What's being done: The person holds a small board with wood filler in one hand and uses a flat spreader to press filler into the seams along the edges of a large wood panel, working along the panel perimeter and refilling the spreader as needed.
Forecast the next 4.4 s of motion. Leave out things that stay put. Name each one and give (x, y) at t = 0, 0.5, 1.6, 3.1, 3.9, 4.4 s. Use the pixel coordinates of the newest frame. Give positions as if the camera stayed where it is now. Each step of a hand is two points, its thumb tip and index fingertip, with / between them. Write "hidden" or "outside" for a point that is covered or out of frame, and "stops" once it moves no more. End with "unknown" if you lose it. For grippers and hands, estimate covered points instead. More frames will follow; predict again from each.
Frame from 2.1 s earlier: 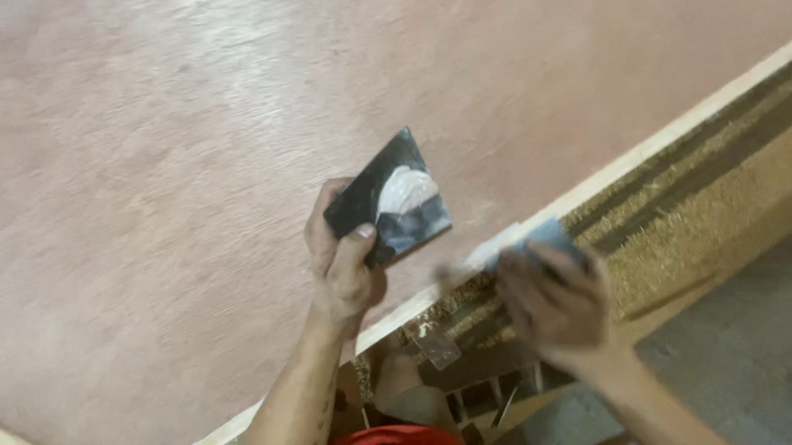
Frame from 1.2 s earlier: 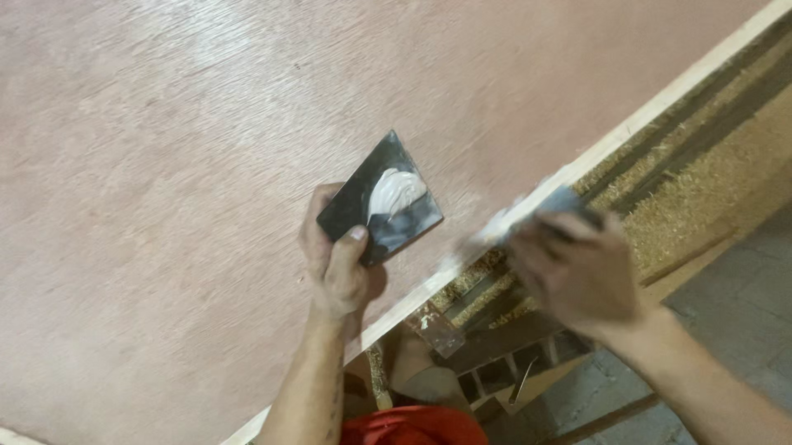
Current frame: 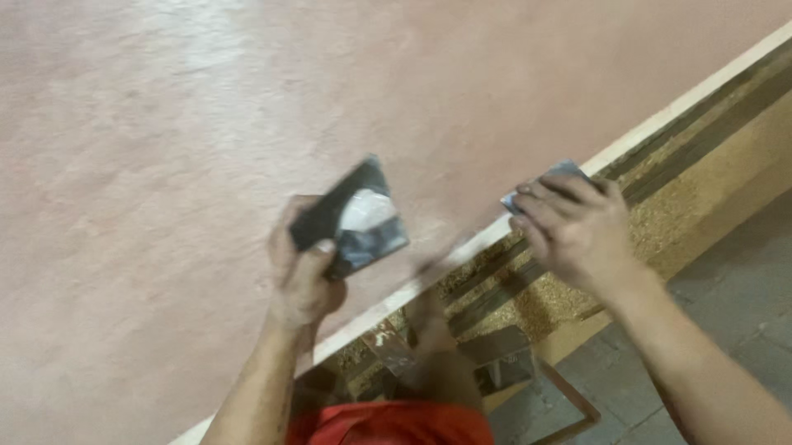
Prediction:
dark square plate with wood filler: (353, 221) (427, 201) (348, 229) (547, 74) (589, 42) (649, 17)
flat gray-blue spreader: (551, 193) (600, 164) (538, 187) (656, 148) (677, 104) (715, 81)
left hand: (333, 242)/(338, 212) (405, 235)/(393, 195) (319, 263)/(317, 234) (528, 101)/(523, 80) (578, 46)/(576, 35) (634, 50)/(633, 25)
right hand: (510, 218)/(511, 201) (565, 185)/(561, 177) (509, 204)/(505, 198) (626, 174)/(628, 175) (645, 131)/(640, 126) (685, 107)/(679, 100)

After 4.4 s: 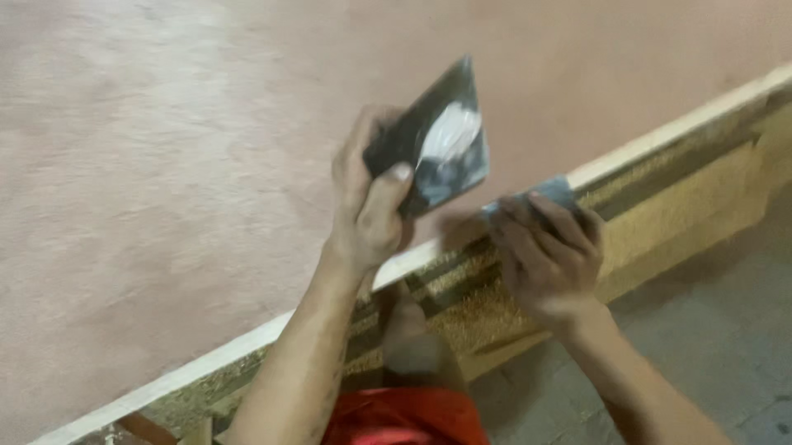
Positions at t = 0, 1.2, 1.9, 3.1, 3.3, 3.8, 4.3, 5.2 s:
dark square plate with wood filler: (433, 142) (497, 104) (236, 172) (248, 182) (237, 186) (239, 185) (587, 41) (650, 29)
flat gray-blue spreader: (535, 209) (614, 164) (536, 219) (382, 290) (384, 305) (537, 346) (765, 210) (704, 130)
left hand: (408, 181)/(421, 144) (479, 120)/(481, 95) (209, 211)/(214, 181) (228, 192)/(243, 146) (215, 197)/(223, 139) (204, 218)/(168, 156) (572, 59)/(554, 25) (637, 28)/(639, 23)
right hand: (501, 231)/(502, 219) (580, 187)/(581, 176) (497, 219)/(489, 218) (362, 295)/(347, 293) (333, 338)/(352, 335) (609, 342)/(542, 326) outside/(753, 211) (663, 172)/(652, 160)

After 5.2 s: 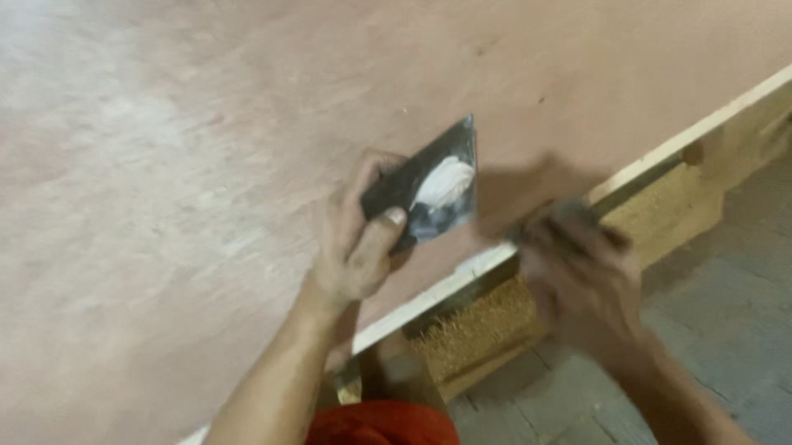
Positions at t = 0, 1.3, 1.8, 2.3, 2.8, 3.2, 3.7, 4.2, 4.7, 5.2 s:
dark square plate with wood filler: (424, 188) (373, 232) (216, 341) (203, 357) (257, 329) (398, 243) (501, 138) (525, 128) (548, 129) (550, 126)
flat gray-blue spreader: (559, 225) (543, 230) (487, 242) (424, 326) (540, 277) (577, 231) (603, 209) (625, 195) (569, 218) (508, 278)
left hand: (401, 195)/(421, 176) (343, 261)/(342, 218) (180, 392)/(150, 338) (174, 417)/(161, 361) (224, 374)/(225, 332) (372, 283)/(357, 236) (475, 174)/(468, 137) (505, 158)/(500, 124) (519, 154)/(520, 123) (520, 143)/(525, 107)
right hand: (524, 269)/(516, 254) (516, 243)/(507, 230) (463, 278)/(458, 257) (397, 347)/(391, 322) (532, 300)/(513, 294) (554, 241)/(541, 231) (573, 228)/(568, 211) (593, 201)/(586, 185) (533, 273)/(528, 241) (497, 316)/(480, 281)

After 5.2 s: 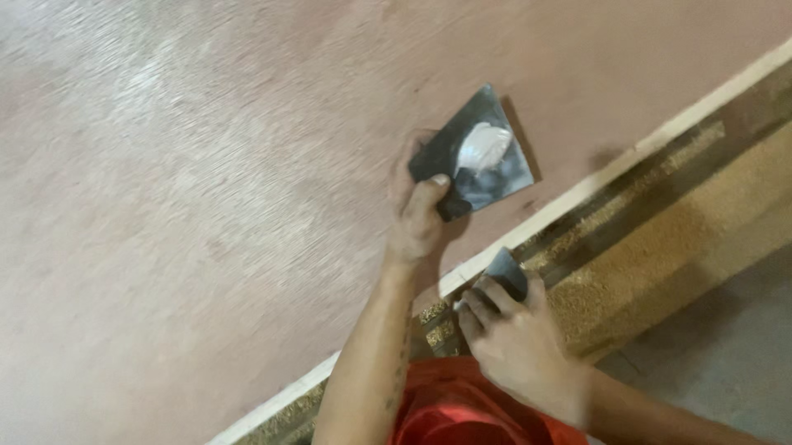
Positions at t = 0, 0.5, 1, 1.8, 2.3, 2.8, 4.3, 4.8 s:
dark square plate with wood filler: (473, 156) (466, 160) (447, 166) (610, 147) (583, 106) (596, 55) outside outside
flat gray-blue spreader: (493, 284) (582, 222) (639, 183) (682, 153) (639, 220) (655, 176) outside outside
left hand: (443, 175)/(452, 142) (440, 179)/(447, 147) (416, 187)/(412, 149) (583, 168)/(597, 151) (552, 125)/(572, 99) (564, 84)/(572, 61) outside outside
right hand: (483, 320)/(466, 288) (552, 271)/(542, 239) (598, 205)/(593, 193) (641, 192)/(648, 168) (633, 244)/(614, 227) (625, 206)/(620, 195) outside/(789, 53) outside

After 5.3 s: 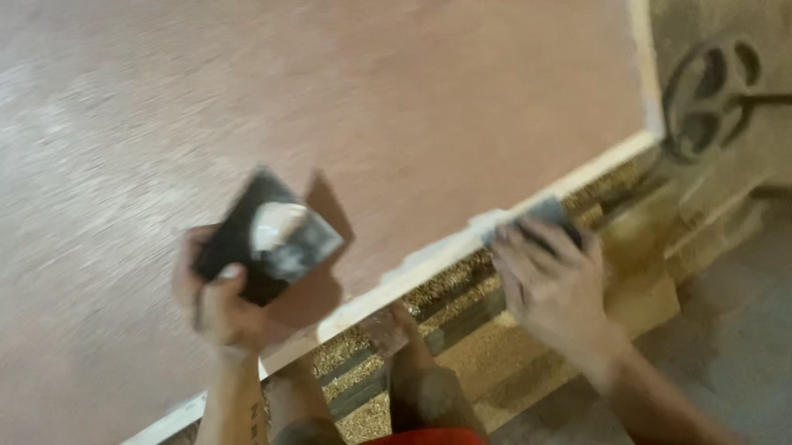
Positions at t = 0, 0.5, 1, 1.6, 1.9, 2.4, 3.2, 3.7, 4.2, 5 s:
dark square plate with wood filler: (265, 237) (254, 241) (370, 259) (434, 346) (352, 356) (291, 402) outside (176, 442) outside outside
flat gray-blue spreader: (535, 230) (588, 198) (636, 168) (611, 192) (529, 220) (519, 246) (430, 269) (346, 350) (261, 356) (405, 379)
left hand: (238, 265)/(235, 240) (222, 246)/(208, 246) (337, 294)/(340, 259) (401, 365)/(400, 334) (320, 392)/(318, 351) (252, 438)/(265, 392) outside/(176, 435) outside/(151, 438) outside outside
right hand: (507, 252)/(497, 235) (556, 218)/(550, 202) (605, 188)/(599, 176) (581, 198)/(569, 183) (517, 233)/(509, 202) (492, 271)/(488, 261) (407, 278)/(422, 261) (315, 347)/(322, 333) (254, 369)/(269, 346) (369, 404)/(381, 391)

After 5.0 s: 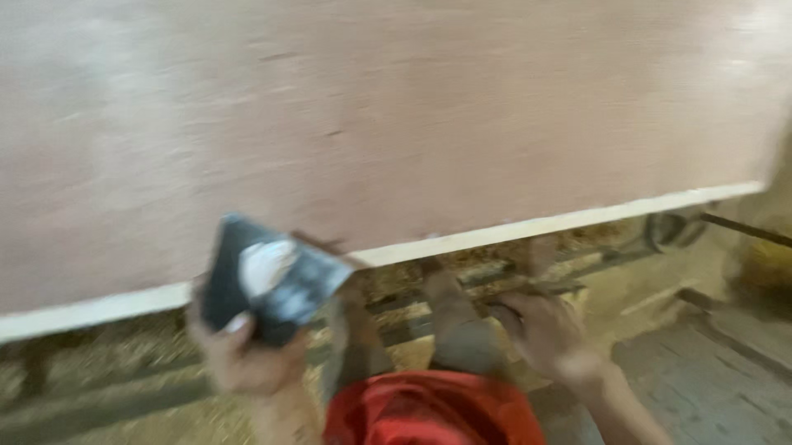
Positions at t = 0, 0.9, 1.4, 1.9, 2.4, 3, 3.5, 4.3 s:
dark square plate with wood filler: (270, 279) (557, 206) (580, 198) (559, 199) (573, 204) (570, 214) (502, 223) (361, 261)
flat gray-blue spreader: (535, 297) (701, 196) (714, 202) (742, 198) (744, 177) (718, 187) (673, 208) (593, 201)
left hand: (234, 309)/(208, 266) (547, 222)/(537, 192) (573, 211)/(563, 178) (554, 208)/(534, 178) (565, 217)/(550, 194) (556, 232)/(544, 202) (483, 247)/(479, 215) (344, 298)/(335, 277)
right hand: (500, 308)/(493, 307) (674, 210)/(677, 197) (683, 214)/(687, 203) (715, 200)/(716, 186) (718, 191)/(716, 186) (686, 198)/(682, 188) (661, 202)/(642, 205) (583, 211)/(575, 209)

